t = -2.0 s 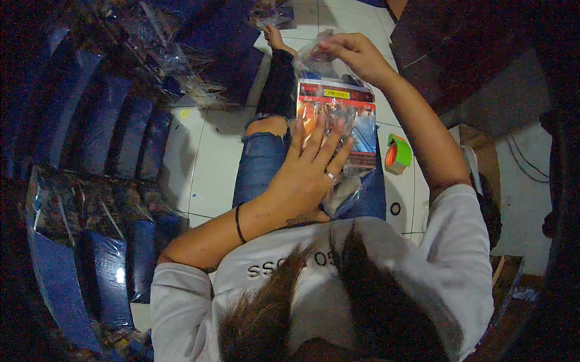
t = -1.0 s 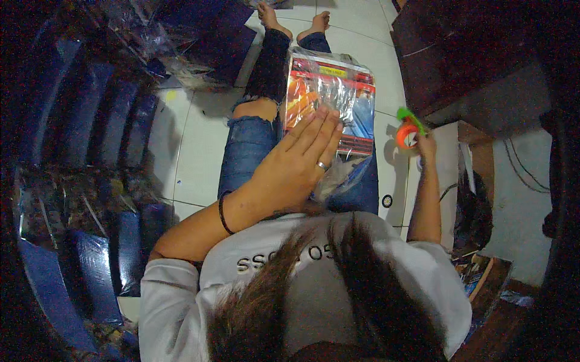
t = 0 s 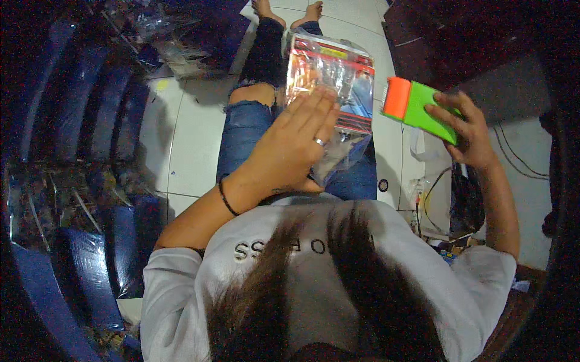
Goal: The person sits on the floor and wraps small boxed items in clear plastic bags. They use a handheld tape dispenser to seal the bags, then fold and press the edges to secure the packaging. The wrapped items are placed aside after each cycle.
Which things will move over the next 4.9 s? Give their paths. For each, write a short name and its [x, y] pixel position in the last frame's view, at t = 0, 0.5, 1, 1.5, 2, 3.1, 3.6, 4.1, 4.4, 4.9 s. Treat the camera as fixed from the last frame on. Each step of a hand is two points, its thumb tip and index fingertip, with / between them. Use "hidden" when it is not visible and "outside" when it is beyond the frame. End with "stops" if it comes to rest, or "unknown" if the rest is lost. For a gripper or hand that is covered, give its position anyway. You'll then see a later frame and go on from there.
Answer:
colorful blue house-shaped box in clear plastic: [330, 104] [326, 103] [313, 55] [293, 87] [306, 83] [293, 81] [296, 82] [303, 90] [295, 92] [283, 83]
green and orange tape dispenser: [420, 108] [382, 130] [376, 131] [361, 134] [361, 134] [394, 37] [200, 65] [403, 90] [373, 102] [358, 136]
left hand: [314, 187]/[342, 107] [336, 151]/[368, 90] [319, 19]/[279, 20] [269, 89]/[251, 70] [293, 123]/[282, 35] [292, 126]/[299, 81] [294, 125]/[304, 81] [289, 131]/[303, 92] [279, 141]/[294, 96] [296, 174]/[321, 105]
right hand: [445, 137]/[427, 106] [382, 127]/[380, 115] [322, 79]/[349, 75] [334, 34]/[324, 33] [332, 8]/outside [409, 51]/[420, 25] [241, 53]/[233, 43] [432, 120]/[411, 90] [383, 122]/[370, 98] [357, 131]/[363, 120]

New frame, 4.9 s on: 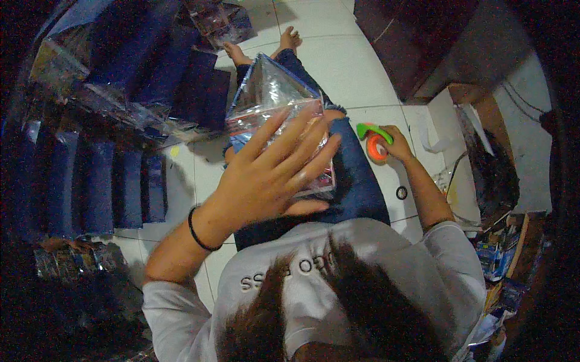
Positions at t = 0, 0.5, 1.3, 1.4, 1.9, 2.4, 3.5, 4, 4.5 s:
colorful blue house-shaped box in clear plastic: [279, 129] [261, 142] [263, 154] [263, 164] [268, 175] [276, 195] [261, 196] [262, 192] [264, 193]
green and orange tape dispenser: [376, 143] [399, 202] stops
left hand: [315, 209]/[320, 141] [207, 105]/[216, 100] [326, 178]/[336, 154] [336, 199]/[344, 169] [233, 175]/[230, 173] [245, 167]/[250, 166] [238, 156]/[239, 150] [245, 153]/[246, 144] [248, 178]/[235, 167]
right hand: [374, 139]/[378, 125] [303, 96]/[287, 91] [242, 110]/[251, 125] [244, 123]/[252, 123] [240, 128]/[235, 111] [276, 160]/[251, 146] [251, 159]/[253, 145] [267, 150]/[260, 141] [276, 148]/[268, 141]

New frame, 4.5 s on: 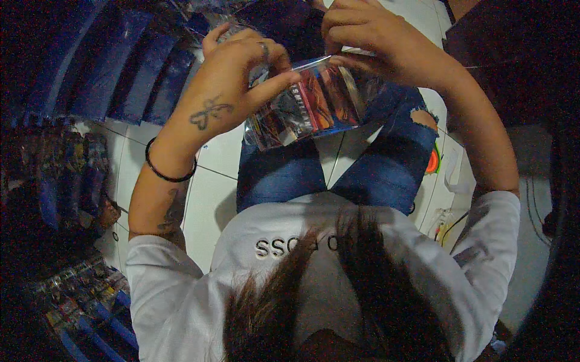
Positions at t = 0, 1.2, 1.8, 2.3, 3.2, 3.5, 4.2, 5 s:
colorful blue house-shaped box in clear plastic: [310, 100] [308, 105] [318, 107] [311, 106] [322, 105] [322, 108] [317, 110] [324, 106]
left hand: [303, 76]/[292, 63] [281, 96]/[277, 76] [317, 77]/[311, 69] [285, 107]/[274, 95] [311, 92]/[310, 82] [298, 104]/[297, 92] [322, 78]/[318, 89] [306, 107]/[304, 99]
right hand: [342, 62]/[336, 53] [341, 82]/[339, 75] [350, 73]/[338, 63] [351, 92]/[337, 78] [368, 83]/[363, 69] [353, 98]/[341, 81] [345, 91]/[333, 75] [365, 97]/[347, 78]

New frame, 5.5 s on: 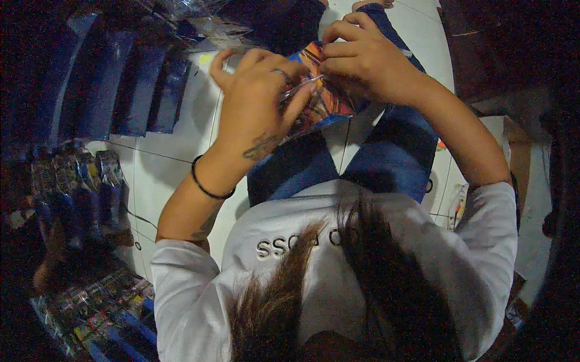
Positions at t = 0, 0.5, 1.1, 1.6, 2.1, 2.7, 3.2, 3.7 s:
colorful blue house-shaped box in clear plastic: [313, 93] [309, 98] [314, 90] [307, 87] [308, 78] [314, 81] [329, 81] [325, 85]
green and orange tape dispenser: [441, 143] [441, 143] [441, 143] [441, 143] [441, 143] [441, 143] [453, 104] [161, 187]
left hand: [308, 91]/[299, 80] [306, 67]/[301, 70] [302, 92]/[300, 80] [279, 109]/[276, 105] [272, 111]/[271, 103] [310, 137]/[307, 96] [328, 135]/[330, 97] [322, 131]/[327, 99]
right hand: [335, 82]/[327, 71] [336, 85]/[319, 67] [354, 73]/[345, 62] [355, 70]/[345, 57] [309, 121]/[295, 101] [408, 89]/[418, 68] [459, 111]/[456, 106] [296, 26]/[300, 16]

